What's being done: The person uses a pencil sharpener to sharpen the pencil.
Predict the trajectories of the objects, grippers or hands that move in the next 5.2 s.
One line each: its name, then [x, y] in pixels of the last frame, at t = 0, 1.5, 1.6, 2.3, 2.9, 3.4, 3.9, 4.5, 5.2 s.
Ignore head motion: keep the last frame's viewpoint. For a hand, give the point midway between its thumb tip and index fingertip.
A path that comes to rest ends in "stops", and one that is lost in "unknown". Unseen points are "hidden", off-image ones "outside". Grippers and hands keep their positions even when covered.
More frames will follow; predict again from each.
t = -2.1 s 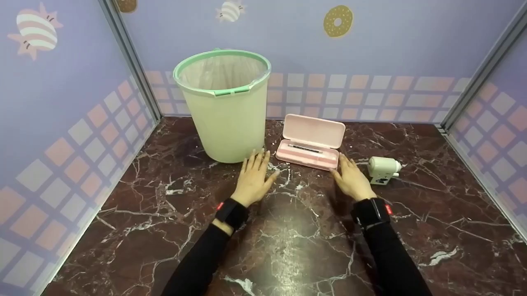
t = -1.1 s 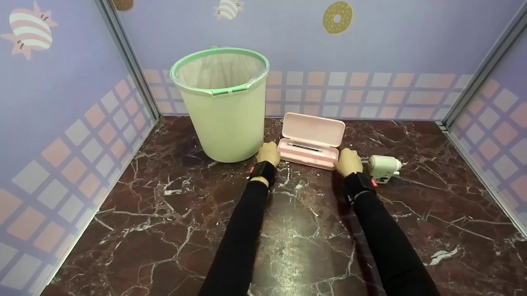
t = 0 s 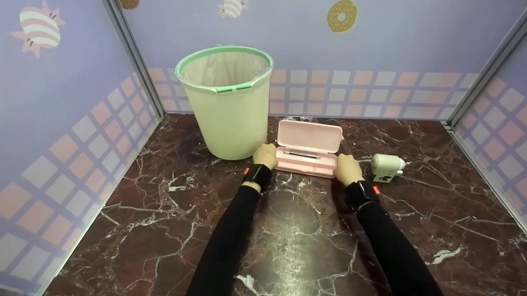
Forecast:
pink pencil case: [308, 149] [281, 177] stops
dark pencil: [302, 155] [302, 155] [302, 155] [302, 155] [277, 183] [277, 184] [275, 186] [276, 175] [274, 172]
left hand: [270, 154] [244, 184] [244, 184] [249, 175] [273, 174] [273, 175] [272, 177] [270, 170] [269, 166]
right hand: [335, 166] [312, 193] [312, 193] [311, 192] [310, 192] [310, 193] [310, 192] [331, 164] [374, 159]

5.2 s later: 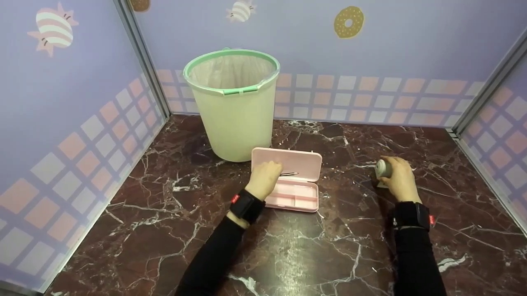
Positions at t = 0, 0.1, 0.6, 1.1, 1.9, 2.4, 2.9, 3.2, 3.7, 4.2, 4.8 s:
dark pencil: [279, 175] [279, 174] [279, 173] [279, 174] [283, 176] [294, 182] [307, 186] [314, 187] [322, 188] [323, 188] [327, 189]
pale green crank pencil sharpener: [390, 173] [389, 173] [389, 173] [380, 180] [361, 196] [350, 197] stops
left hand: [273, 169] [273, 169] [273, 168] [273, 168] [276, 170] [290, 178] [302, 180] [307, 181] [315, 182] [314, 183] [324, 183]
right hand: [378, 165] [379, 165] [379, 165] [370, 172] [354, 188] [342, 186] stops

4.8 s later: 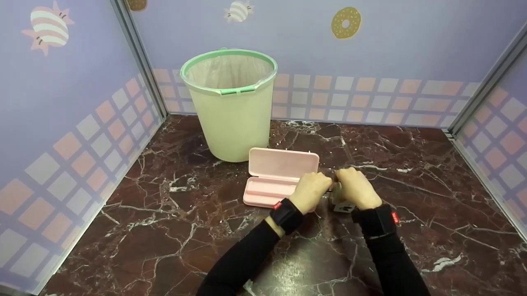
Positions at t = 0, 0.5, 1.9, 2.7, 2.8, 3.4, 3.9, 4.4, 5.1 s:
left hand: [321, 183] [325, 184] [348, 192] [347, 186] [346, 185] stops
right hand: [336, 186] [336, 185] [362, 195] [368, 204] [368, 204] [364, 174] [358, 193] [366, 205] [368, 195]

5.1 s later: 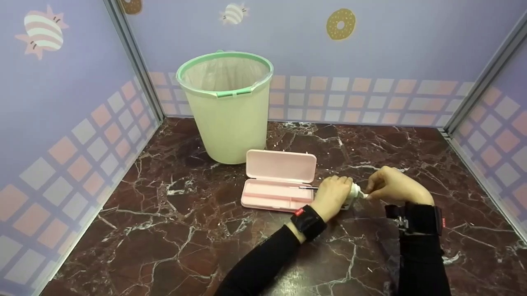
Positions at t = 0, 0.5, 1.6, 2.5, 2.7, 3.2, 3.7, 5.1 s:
right hand: [365, 195] [363, 180] [354, 180] [361, 205] [363, 204] [364, 200] [364, 185] [355, 184]

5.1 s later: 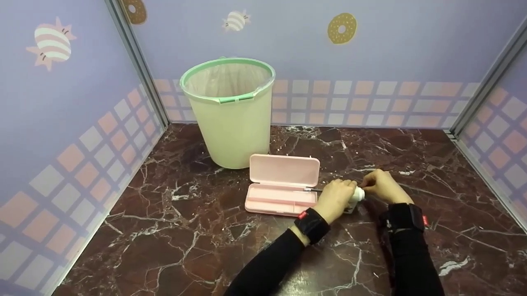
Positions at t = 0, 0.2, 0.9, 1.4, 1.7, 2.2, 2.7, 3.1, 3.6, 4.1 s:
right hand: [359, 188] [356, 195] [366, 210] [367, 205] [368, 192] [365, 180] [364, 179] [364, 174] [356, 184] [359, 204]

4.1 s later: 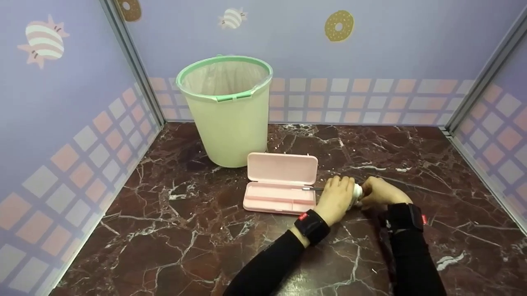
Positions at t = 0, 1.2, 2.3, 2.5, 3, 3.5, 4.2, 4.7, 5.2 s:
right hand: [357, 201] [364, 204] [363, 176] [362, 173] [355, 185] [359, 204] [364, 201] [365, 195] [366, 191]

